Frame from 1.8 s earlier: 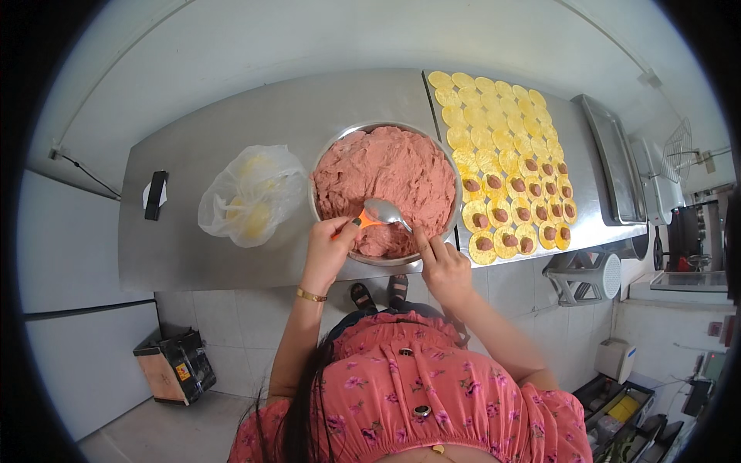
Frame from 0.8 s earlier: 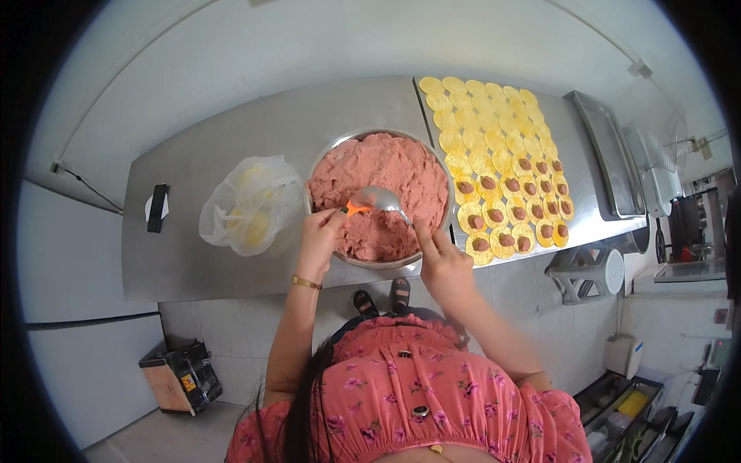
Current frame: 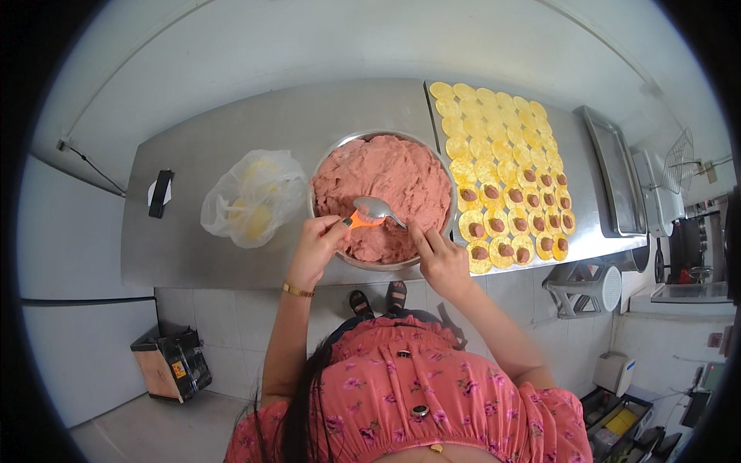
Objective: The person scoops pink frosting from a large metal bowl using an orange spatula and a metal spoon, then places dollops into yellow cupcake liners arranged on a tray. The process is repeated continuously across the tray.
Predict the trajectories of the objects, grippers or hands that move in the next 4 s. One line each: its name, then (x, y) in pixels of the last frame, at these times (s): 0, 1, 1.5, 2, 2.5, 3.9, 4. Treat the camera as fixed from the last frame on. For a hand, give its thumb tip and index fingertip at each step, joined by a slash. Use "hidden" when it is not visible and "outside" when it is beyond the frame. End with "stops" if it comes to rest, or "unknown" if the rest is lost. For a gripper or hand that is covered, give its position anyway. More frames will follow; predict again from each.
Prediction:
orange plastic measuring scoop: (360, 219) (377, 202) (359, 190) (361, 186) (355, 191) (436, 180) (444, 177)
metal spoon: (386, 213) (401, 196) (405, 182) (415, 181) (383, 194) (496, 191) (513, 184)
dollop of pink filling: hidden (387, 195) (368, 181) (370, 177) (363, 188) (483, 174) (504, 163)
left hand: (348, 222)/(346, 239) (369, 208)/(364, 212) (352, 196)/(346, 204) (357, 188)/(352, 197) (351, 198)/(345, 208) (431, 188)/(426, 196) (439, 185)/(433, 194)
right hand: (430, 252)/(413, 220) (431, 235)/(422, 212) (436, 224)/(428, 202) (440, 233)/(436, 204) (416, 237)/(411, 207) (521, 214)/(512, 211) (538, 207)/(529, 204)

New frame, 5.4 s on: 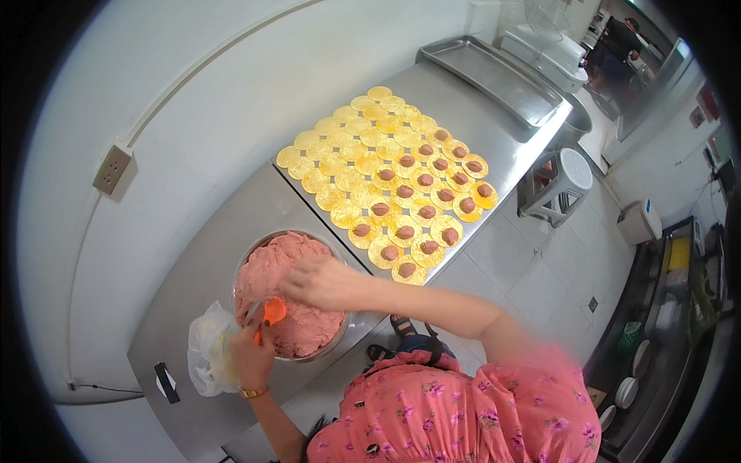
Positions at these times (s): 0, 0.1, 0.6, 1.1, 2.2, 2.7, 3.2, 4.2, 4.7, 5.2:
orange plastic measuring scoop: (271, 315) (277, 324) (221, 361) (210, 382) (211, 385) (233, 369) (224, 384) (213, 398) (210, 397) (207, 400)
metal spoon: (257, 307) (271, 311) (260, 319) (228, 357) (227, 369) (245, 359) (239, 372) (226, 390) (218, 390) (212, 394)
left hand: (263, 325)/(261, 328) (268, 334)/(266, 334) (215, 371)/(216, 374) (206, 388)/(208, 391) (206, 390)/(210, 393) (228, 376)/(230, 382) (219, 389)/(223, 393) (209, 403)/(216, 405) (206, 400)/(211, 403) (205, 404)/(210, 408)
right hand: (307, 290)/(295, 280) (318, 302)/(306, 292) (293, 327)/(291, 319) (253, 375)/(243, 360) (245, 384)/(242, 379) (270, 374)/(260, 359) (262, 386)/(255, 378) (246, 406)/(234, 396) (237, 404)/(225, 397) (237, 409)/(219, 400)

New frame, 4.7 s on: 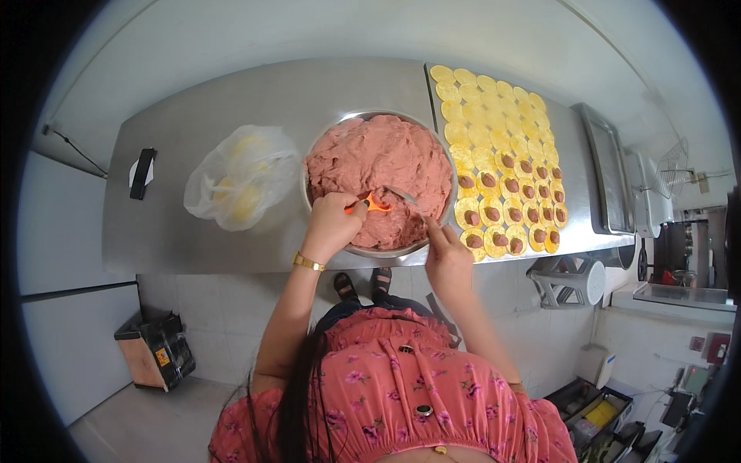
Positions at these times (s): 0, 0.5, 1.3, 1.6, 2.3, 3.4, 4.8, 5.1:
orange plastic measuring scoop: (372, 204) (365, 205) (355, 217) (367, 222) (342, 208) (383, 189) (348, 199) (342, 200)
metal spoon: (411, 203) (387, 202) (383, 210) (396, 204) (379, 197) (428, 186) (371, 194) (372, 189)
dollop of pink filling: hidden hidden hidden (380, 213) (355, 201) (397, 179) hidden (352, 194)
left hand: (360, 203)/(355, 214) (353, 209)/(350, 221) (343, 221)/(344, 233) (354, 229)/(352, 230) (331, 211)/(325, 227) (369, 197)/(370, 207) (338, 206)/(340, 216) (331, 207)/(331, 220)
right hand: (434, 243)/(428, 221) (417, 251)/(409, 219) (413, 257)/(404, 226) (425, 240)/(414, 222) (412, 240)/(399, 210) (453, 215)/(442, 196) (407, 235)/(397, 202) (405, 230)/(395, 199)

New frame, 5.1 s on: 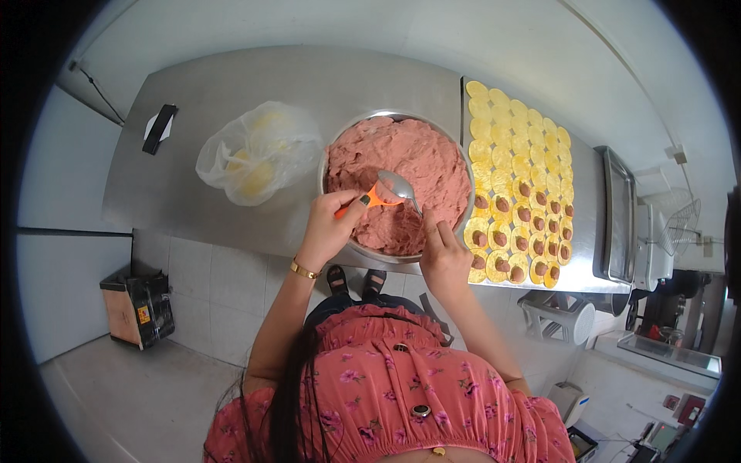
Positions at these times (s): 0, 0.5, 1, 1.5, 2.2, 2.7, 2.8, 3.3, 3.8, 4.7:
orange plastic measuring scoop: (375, 198) (373, 213) (372, 225) (374, 235) (380, 200) (386, 195) (382, 195) (374, 220) (368, 225) (361, 226)
metal spoon: (406, 192) (421, 191) (435, 209) (416, 220) (443, 208) (441, 208) (449, 209) (404, 223) (393, 229) (402, 236)
dollop of pink filling: (387, 193) (387, 204) (387, 218) (389, 231) (392, 194) (398, 190) (395, 188) (382, 218) (375, 225) (373, 230)
left hand: (362, 202)/(359, 215) (355, 217)/(350, 222) (354, 232)/(348, 236) (356, 239)/(349, 246) (366, 203)/(361, 211) (380, 204)/(367, 212) (376, 202)/(365, 209) (365, 226)/(357, 232) (361, 230)/(355, 234) (352, 239)/(340, 244)
right hand: (431, 241)/(428, 208) (444, 238)/(437, 214) (461, 252)/(453, 228) (445, 268)/(438, 239) (468, 264)/(469, 237) (465, 266)/(465, 243) (472, 266)/(470, 243) (431, 267)/(432, 243) (422, 262)/(422, 249) (440, 272)/(438, 260)

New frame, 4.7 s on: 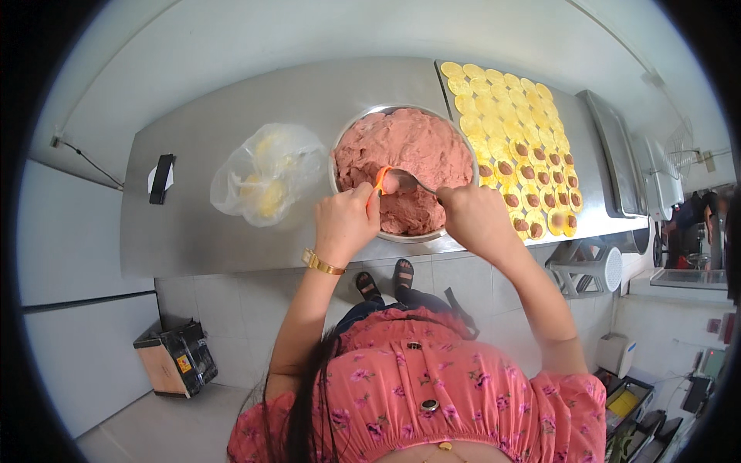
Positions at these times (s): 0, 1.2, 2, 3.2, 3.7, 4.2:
orange plastic measuring scoop: (380, 182) (584, 145) (509, 171) (357, 136) (367, 137) (361, 139)
metal spoon: (415, 183) (606, 143) (579, 145) (397, 117) (393, 132) (381, 140)
dollop of pink filling: (390, 183) (600, 138) (498, 149) stops
left hand: (375, 194)/(367, 201) (588, 152)/(583, 156) (510, 176)/(502, 180) (342, 142)/(338, 155) (352, 142)/(350, 154) (351, 141)/(351, 153)
right hand: (453, 204)/(448, 196) (613, 160)/(610, 157) (581, 164)/(576, 161) (421, 146)/(417, 133) (416, 167)/(411, 147) (410, 181)/(400, 148)

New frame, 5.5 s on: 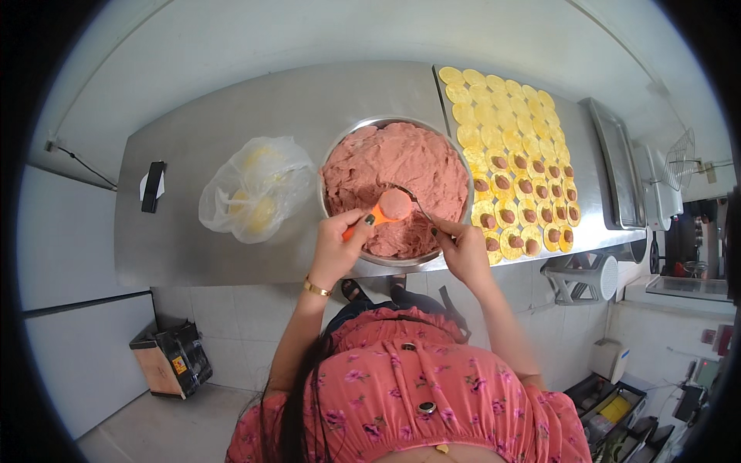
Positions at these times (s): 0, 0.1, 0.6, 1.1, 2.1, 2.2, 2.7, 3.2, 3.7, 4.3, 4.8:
orange plastic measuring scoop: (383, 211) (398, 216) (392, 209) (370, 208) (385, 212) (403, 206) (463, 184) (509, 167) (469, 183) (367, 241) (340, 243)
metal spoon: (415, 200) (419, 206) (419, 205) (426, 204) (427, 208) (439, 214) (546, 173) (560, 151) (491, 166) (412, 158) (375, 232)
dollop of pink filling: (396, 203) (409, 210) (397, 205) (383, 199) (397, 210) (414, 208) (539, 153) (478, 159) stops
left hand: (369, 224)/(370, 228) (384, 221)/(380, 224) (377, 213)/(375, 224) (358, 219)/(357, 229) (378, 224)/(369, 232) (393, 224)/(385, 229) (454, 196)/(446, 202) (503, 178)/(497, 185) (454, 190)/(447, 192) (354, 249)/(346, 260) (326, 251)/(324, 258)
right hand: (439, 235)/(431, 217) (445, 233)/(436, 218) (455, 257)/(450, 220) (454, 248)/(446, 224) (462, 262)/(456, 225) (473, 256)/(466, 229) (569, 209)/(557, 201) (568, 180)/(566, 169) (538, 187)/(526, 174) (446, 181)/(447, 174) (412, 271)/(406, 256)

